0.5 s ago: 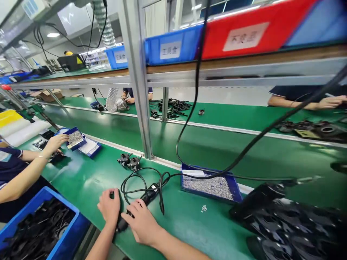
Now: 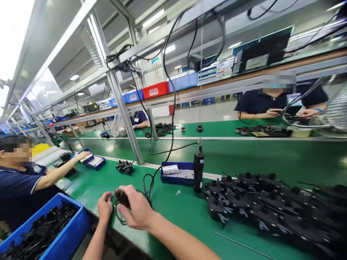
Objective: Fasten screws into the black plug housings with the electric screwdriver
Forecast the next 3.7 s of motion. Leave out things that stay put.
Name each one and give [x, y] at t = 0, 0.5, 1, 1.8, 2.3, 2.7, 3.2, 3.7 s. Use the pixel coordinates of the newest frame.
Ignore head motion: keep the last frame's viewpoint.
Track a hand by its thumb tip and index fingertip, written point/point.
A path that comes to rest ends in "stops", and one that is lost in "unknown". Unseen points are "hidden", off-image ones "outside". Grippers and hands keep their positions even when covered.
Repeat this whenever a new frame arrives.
black corded electric screwdriver: [124, 200] [179, 200] [175, 199] [175, 197] [174, 200] [171, 197] [174, 197] [187, 203]
metal screwdriver bit: hidden [144, 166] [158, 176] [159, 172] [161, 174] [159, 178] [163, 175] [175, 159]
left hand: [111, 197]/[111, 194] [140, 165]/[133, 155] [155, 172]/[150, 164] [157, 168]/[152, 157] [158, 169]/[153, 158] [161, 172]/[160, 168] [163, 171]/[163, 172] [179, 187]/[177, 155]
right hand: [118, 208]/[118, 191] [185, 203]/[174, 186] [184, 206]/[177, 197] [182, 197]/[175, 188] [181, 198]/[177, 191] [175, 191]/[174, 187] [172, 185]/[170, 178] [180, 172]/[176, 154]

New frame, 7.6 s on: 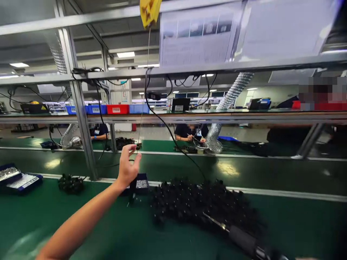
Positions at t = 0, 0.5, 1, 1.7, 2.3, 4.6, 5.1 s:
black corded electric screwdriver: hidden [194, 174] [171, 173] [162, 182] [162, 184] hidden [191, 175]
black plug housing: hidden [156, 209] [156, 201] [146, 210] [145, 211] [145, 214] [147, 217]
left hand: [142, 160]/[138, 153] [161, 220]/[147, 197] [166, 196]/[159, 181] [154, 222]/[154, 208] [155, 222]/[153, 209] [149, 225]/[151, 215] [149, 223]/[151, 216]

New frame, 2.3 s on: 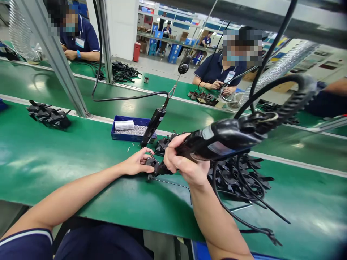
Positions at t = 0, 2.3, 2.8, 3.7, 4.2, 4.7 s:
black corded electric screwdriver: [203, 147] hidden [274, 137] [230, 143] [236, 145] [227, 147]
black plug housing: [151, 168] [148, 171] [148, 170] [182, 181] stops
left hand: [156, 171]/[154, 156] [149, 173]/[150, 162] [148, 170]/[149, 160] [208, 201]/[176, 184] [195, 183]/[184, 171] unknown

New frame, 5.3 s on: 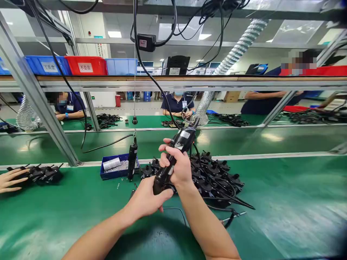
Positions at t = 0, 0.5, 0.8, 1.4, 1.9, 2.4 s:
black corded electric screwdriver: [173, 157] [166, 160] [170, 156] [166, 166] [177, 157] [174, 157]
left hand: [177, 192]/[167, 193] [175, 219]/[159, 210] [181, 203]/[168, 204] [166, 218]/[160, 218] [179, 200]/[165, 203] [185, 203]/[171, 208]
right hand: [168, 148]/[165, 141] [167, 157]/[155, 141] [168, 150]/[160, 140] [170, 159]/[158, 146] [168, 155]/[167, 139] [170, 153]/[164, 141]

